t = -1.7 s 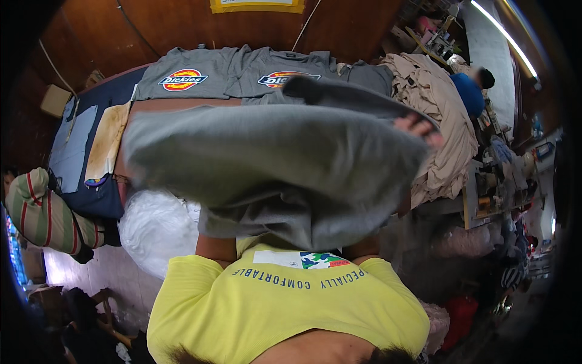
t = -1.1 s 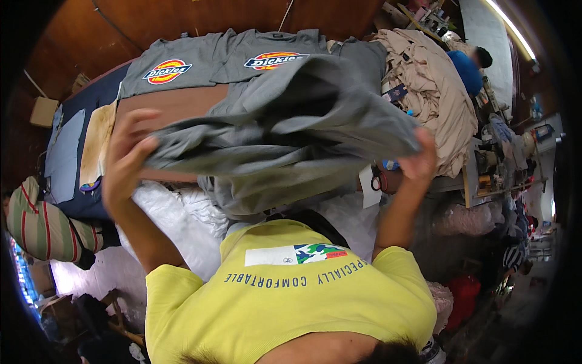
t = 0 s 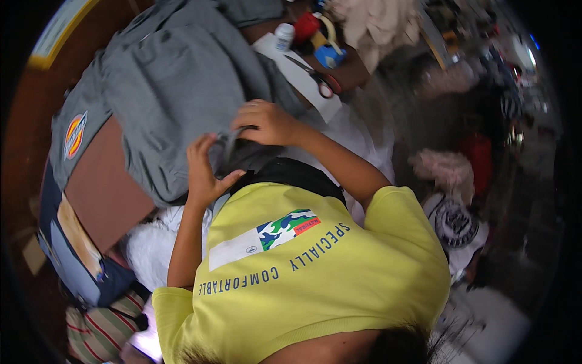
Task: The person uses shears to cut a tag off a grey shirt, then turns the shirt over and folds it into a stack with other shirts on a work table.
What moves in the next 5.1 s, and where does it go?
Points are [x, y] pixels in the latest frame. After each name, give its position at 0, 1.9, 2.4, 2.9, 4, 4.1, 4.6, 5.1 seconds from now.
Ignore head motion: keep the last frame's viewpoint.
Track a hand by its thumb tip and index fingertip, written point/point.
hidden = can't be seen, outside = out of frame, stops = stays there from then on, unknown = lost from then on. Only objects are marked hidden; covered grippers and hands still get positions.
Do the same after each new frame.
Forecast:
grey Dickies sleeveless shirt: [182, 100] [130, 93] [103, 115] [22, 150] [193, 114] [188, 112] [209, 119] [204, 128]
right hand: [244, 139]/[239, 132] [271, 4]/[262, 4] outside unknown

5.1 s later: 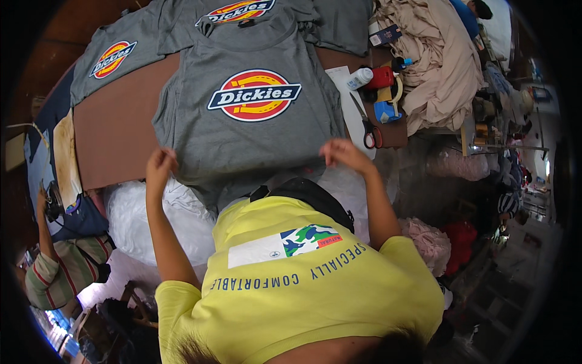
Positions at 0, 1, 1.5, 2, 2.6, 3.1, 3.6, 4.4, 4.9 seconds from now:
grey Dickies sleeveless shirt: [253, 123] [251, 136] [246, 139] [245, 163] [255, 186] [260, 187] [254, 187] [256, 133] [255, 135]
left hand: [173, 155]/[174, 154] [167, 169]/[155, 168] [205, 93]/[190, 93] [181, 173]/[183, 156] [198, 188]/[209, 189] [201, 196]/[210, 195] [191, 198]/[199, 190] [175, 72]/[188, 71] [188, 185]/[184, 176]
right hand: [325, 152]/[322, 154] [340, 138]/[342, 131] [277, 92]/[288, 83] [314, 169]/[302, 148] [327, 188]/[316, 177] [325, 197]/[327, 188] [330, 177]/[323, 180] [323, 50]/[307, 51] [329, 151]/[329, 142]

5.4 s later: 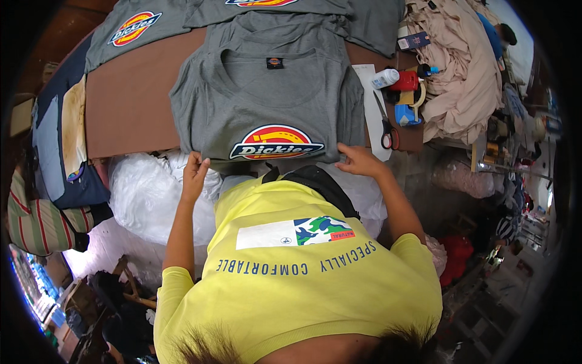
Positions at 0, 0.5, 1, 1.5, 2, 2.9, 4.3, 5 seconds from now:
left hand: [208, 160]/[202, 163] [205, 169]/[203, 161] [200, 168]/[194, 165] [194, 162]/[188, 157] [192, 162]/[186, 157] [202, 42]/[224, 46] [197, 61]/[205, 61] [243, 111]/[230, 89]
right hand: [339, 167]/[338, 153] [334, 162]/[331, 155] [341, 158]/[338, 152] [343, 158]/[339, 151] [359, 150]/[363, 146] [360, 54]/[348, 56] [342, 53]/[332, 57] [306, 108]/[311, 85]

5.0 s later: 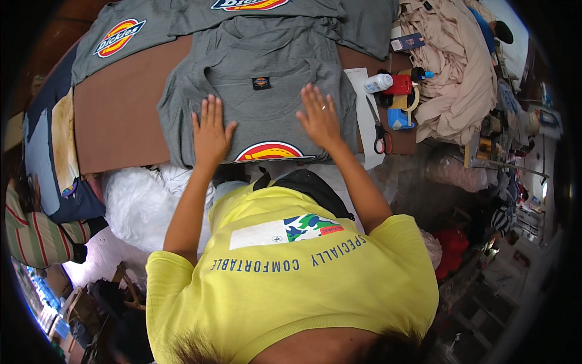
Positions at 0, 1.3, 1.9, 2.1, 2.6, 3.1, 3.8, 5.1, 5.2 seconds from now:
grey Dickies sleeveless shirt: [264, 126] [262, 123] [265, 123] [267, 124] [264, 123] [265, 125] [264, 123] [268, 140] [270, 143]
left hand: [234, 121]/[219, 99] [330, 151]/[340, 121] [313, 130]/[320, 104] [212, 65]/[204, 59] [204, 57]/[192, 61] [185, 82]/[181, 85] [170, 62]/[198, 64] [279, 189]/[280, 136] [281, 194]/[283, 140]
right hand: [298, 115]/[302, 92] [310, 53]/[310, 51] [310, 51]/[314, 49] [309, 56]/[315, 53] [309, 54]/[317, 51] [330, 74]/[339, 69] [348, 54]/[325, 60] [290, 179]/[263, 140] [289, 184]/[266, 143]

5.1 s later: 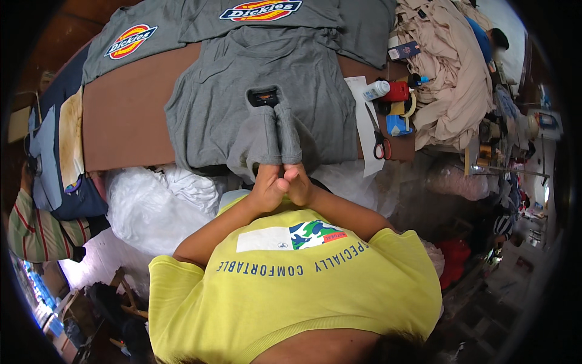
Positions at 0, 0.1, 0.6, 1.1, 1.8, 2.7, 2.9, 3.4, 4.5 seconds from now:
grey Dickies sleeveless shirt: [271, 138] [273, 142] [276, 195] [270, 138] [267, 105] [260, 108] [261, 105] [262, 103] [271, 109]
left hand: [280, 184]/[282, 136] [282, 189]/[285, 141] [102, 105]/[110, 92] unknown
right hand: [291, 174]/[266, 140] [290, 180]/[269, 143] [447, 98]/[423, 88] unknown

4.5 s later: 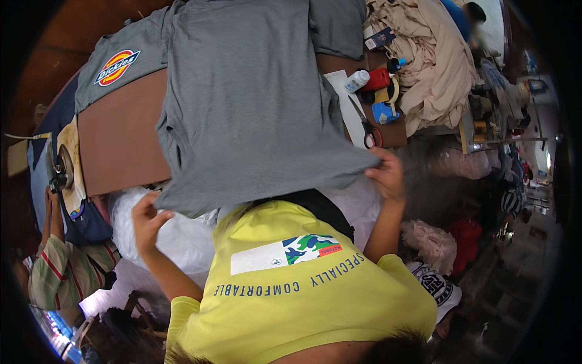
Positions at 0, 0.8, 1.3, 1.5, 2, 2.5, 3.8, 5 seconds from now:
grey Dickies sleeveless shirt: [250, 114] [235, 186] [246, 128] [246, 127] [216, 57] [220, 91] [165, 162] [113, 63]
left hand: [174, 214]/[166, 206] [127, 272]/[125, 255] [175, 171]/[175, 161] [174, 174]/[168, 167] unknown
right hand: [363, 173]/[365, 163] [416, 172]/[405, 171] [329, 151]/[321, 145] [340, 154]/[337, 145] [469, 32]/[464, 6] [357, 3]/outside [416, 92]/[404, 77] [266, 86]/[264, 75]

